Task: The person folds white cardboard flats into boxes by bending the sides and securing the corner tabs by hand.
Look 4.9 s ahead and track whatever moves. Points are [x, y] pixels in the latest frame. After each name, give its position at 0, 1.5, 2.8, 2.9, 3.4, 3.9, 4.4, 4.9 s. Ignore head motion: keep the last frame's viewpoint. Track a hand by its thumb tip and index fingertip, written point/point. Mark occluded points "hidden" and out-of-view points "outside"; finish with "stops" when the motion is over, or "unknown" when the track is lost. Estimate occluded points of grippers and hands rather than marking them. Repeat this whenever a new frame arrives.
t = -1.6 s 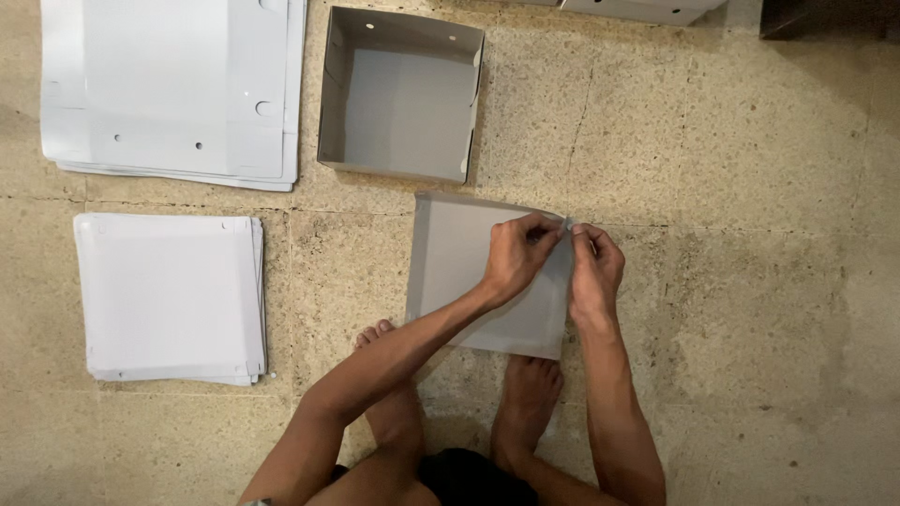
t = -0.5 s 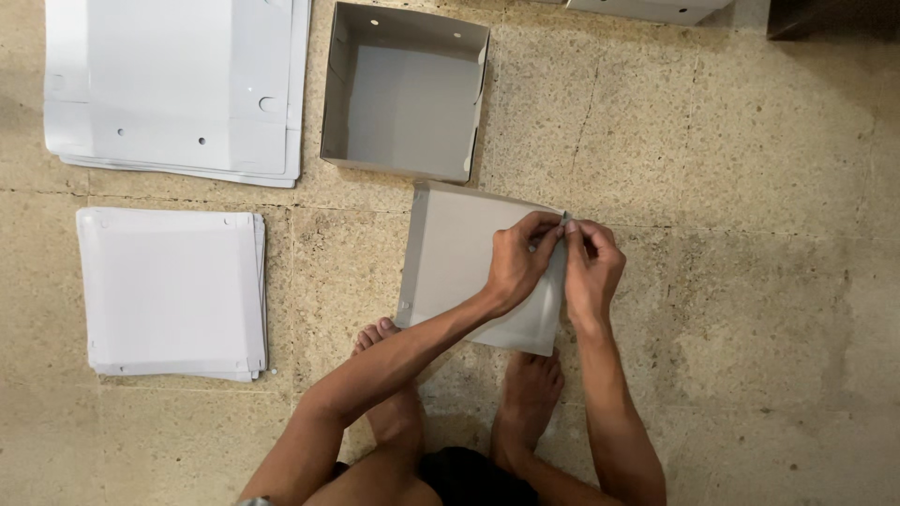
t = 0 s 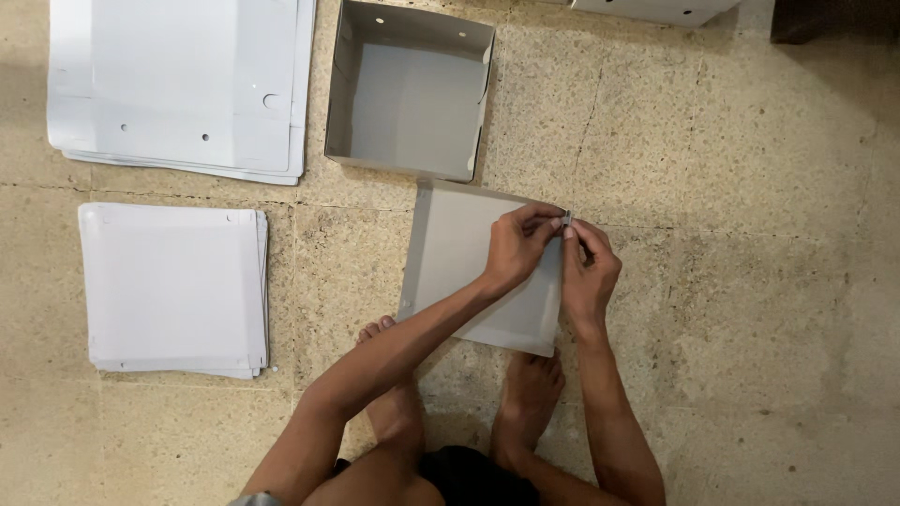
shallow cardboard box lid, grey inside: [485, 267] [494, 279] [476, 275] [463, 265] [490, 290] [488, 287] [509, 295] [544, 216]
left hand: [557, 221]/[564, 212] [503, 237]/[500, 214] [429, 214]/[432, 186] [437, 202]/[449, 177] [553, 222]/[551, 222] [544, 214]/[546, 213] [569, 244]/[574, 230] [563, 317]/[562, 285]
right hand: [570, 231]/[569, 221] [574, 237]/[566, 242] [546, 250]/[557, 233] [548, 251]/[570, 229] [583, 236]/[574, 234] [571, 230]/[567, 227] [584, 255]/[584, 251] [584, 289]/[585, 289]

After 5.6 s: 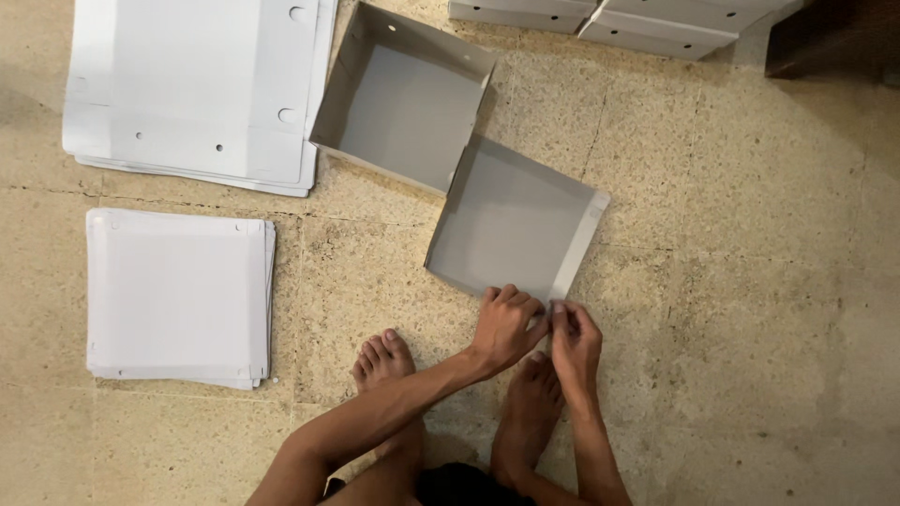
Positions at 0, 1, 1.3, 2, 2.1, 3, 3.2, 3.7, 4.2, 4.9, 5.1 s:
shallow cardboard box lid, grey inside: [517, 225] [512, 202] [513, 201] [509, 197] [510, 196] [571, 265] [549, 257] [540, 260] [543, 261] [551, 268] [552, 270]
deep open cardboard box: [404, 98] [389, 83] stops
left hand: [546, 319]/[537, 317] [519, 295]/[524, 295] [521, 295]/[522, 292] [519, 293]/[520, 291] [517, 295]/[517, 290] [499, 312]/[499, 311] [482, 321]/[486, 318] [468, 323]/[473, 318] [466, 316]/[471, 314] [467, 316]/[472, 306] [477, 317]/[475, 293]
right hand: [561, 304]/[552, 302] [533, 299]/[529, 297] [531, 297]/[530, 297] [531, 291]/[521, 293] [531, 290]/[519, 293] [507, 322]/[504, 303] [492, 324]/[484, 315] [480, 322]/[476, 321] [478, 315]/[471, 315] stops

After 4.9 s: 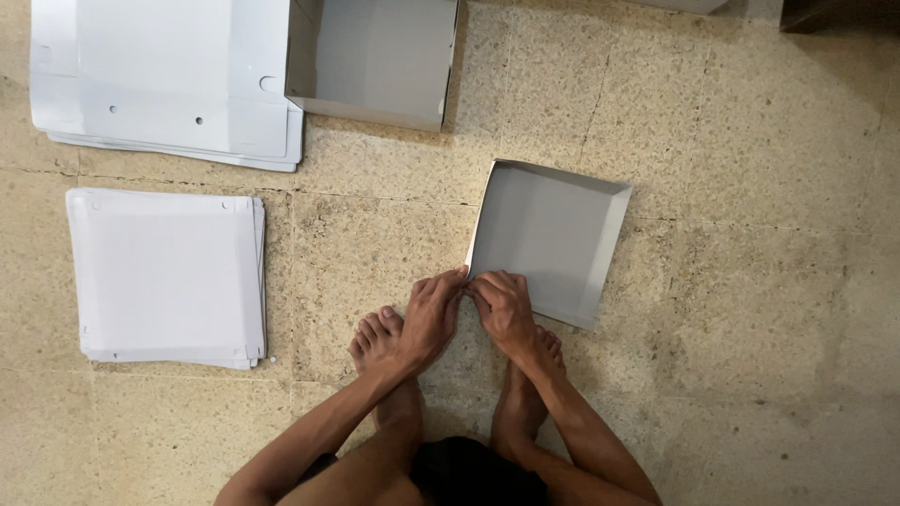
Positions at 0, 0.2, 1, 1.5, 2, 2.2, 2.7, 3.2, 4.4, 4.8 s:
shallow cardboard box lid, grey inside: [547, 242] [548, 243] [478, 246] [469, 268] [471, 267] [471, 268] [478, 262] [498, 223] [500, 188] [496, 184]
left hand: [461, 293]/[466, 282] [471, 293]/[469, 268] [484, 200]/[484, 162] [512, 191]/[522, 182] [506, 184]/[515, 181] [518, 191]/[523, 188] [535, 196]/[539, 188] [560, 276]/[565, 246] [540, 277]/[536, 271] [533, 272]/[526, 273]
right hand: [469, 290]/[466, 291] [470, 289]/[467, 292] [447, 335]/[444, 316] [531, 207]/[542, 183] [538, 197]/[527, 191] [531, 201]/[518, 195] [536, 207]/[533, 201] [580, 232]/[584, 229] [543, 261]/[544, 264] [547, 265]/[538, 272]

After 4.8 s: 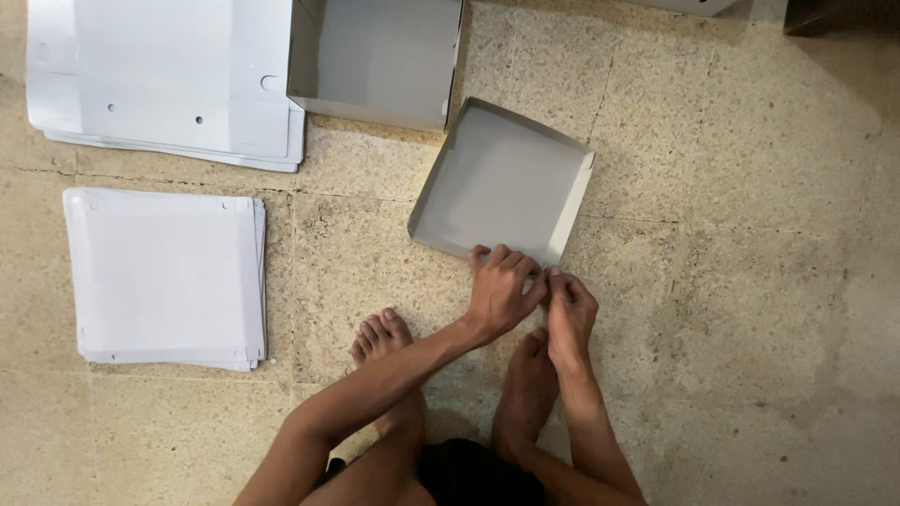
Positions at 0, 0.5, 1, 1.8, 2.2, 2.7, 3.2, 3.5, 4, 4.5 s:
shallow cardboard box lid, grey inside: [502, 187] [496, 184] [494, 183] [494, 182] [491, 182] [490, 179] [492, 177] [493, 176] [547, 231] [523, 217]
left hand: [539, 276]/[532, 277] [532, 275]/[530, 267] [527, 275]/[530, 271] [523, 277]/[529, 273] [520, 275]/[518, 271] [516, 275]/[516, 273] [512, 276]/[515, 266] [515, 283]/[518, 268] [499, 304]/[499, 303] [455, 287]/[460, 284]
right hand: [552, 269]/[543, 276] [541, 270]/[536, 272] [538, 270]/[533, 273] [533, 269]/[529, 269] [528, 272]/[523, 272] [524, 269]/[521, 269] [531, 271]/[519, 267] [526, 272]/[525, 266] [505, 311]/[495, 287] [467, 285]/[460, 281]

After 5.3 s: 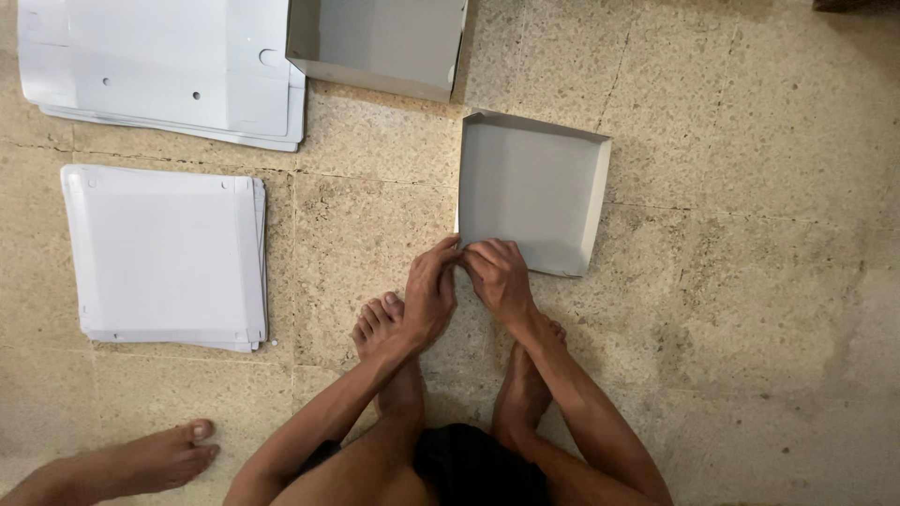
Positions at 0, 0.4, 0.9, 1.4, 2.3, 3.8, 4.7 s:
shallow cardboard box lid, grey inside: [532, 194] [531, 193] [529, 190] [525, 187] [515, 190] [482, 224] [466, 228]
left hand: [450, 264]/[462, 254] [449, 264]/[460, 253] [455, 266]/[462, 255] [457, 266]/[458, 250] [437, 251]/[442, 249] [569, 157]/[571, 151] [543, 183]/[543, 174]
right hand: [459, 258]/[459, 259] [461, 256]/[460, 260] [460, 257]/[465, 263] [514, 277]/[523, 247] [544, 289]/[547, 264] [561, 198]/[560, 192] [548, 182]/[543, 185]

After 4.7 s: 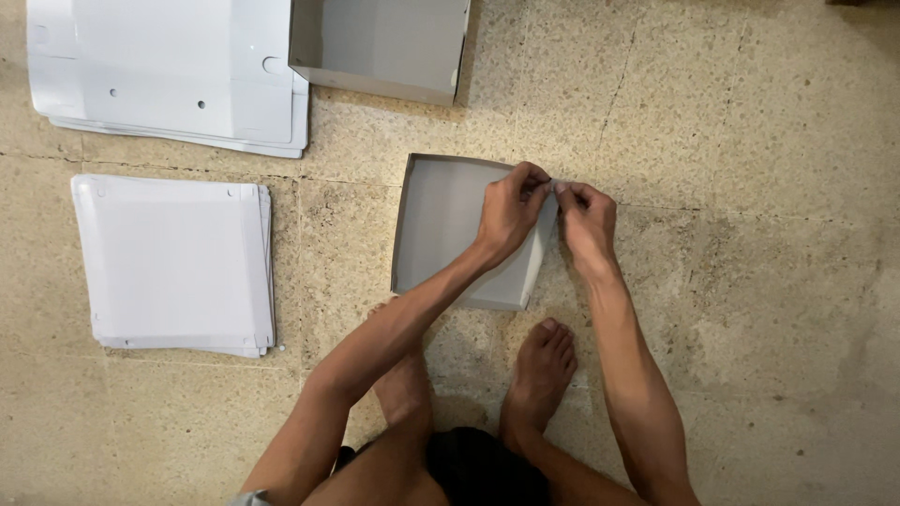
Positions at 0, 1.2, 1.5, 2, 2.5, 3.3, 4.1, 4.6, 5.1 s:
shallow cardboard box lid, grey inside: [471, 233] [452, 238] [444, 237] [457, 235] [473, 238] [486, 245] [486, 245] [492, 241] [495, 234]
left hand: [549, 188]/[548, 178] [528, 196]/[535, 190] [518, 197]/[523, 193] [415, 186]/[407, 159] [409, 171]/[424, 137] [425, 177]/[444, 160] [425, 178]/[440, 176] [434, 167]/[445, 160] [412, 278]/[395, 244]
right hand: [554, 186]/[548, 189] [537, 202]/[530, 194] [531, 207]/[523, 194] [532, 199]/[537, 206] [556, 188]/[544, 159] [568, 186]/[549, 182] [560, 192]/[553, 194] [565, 184]/[560, 185] [541, 311]/[573, 262]

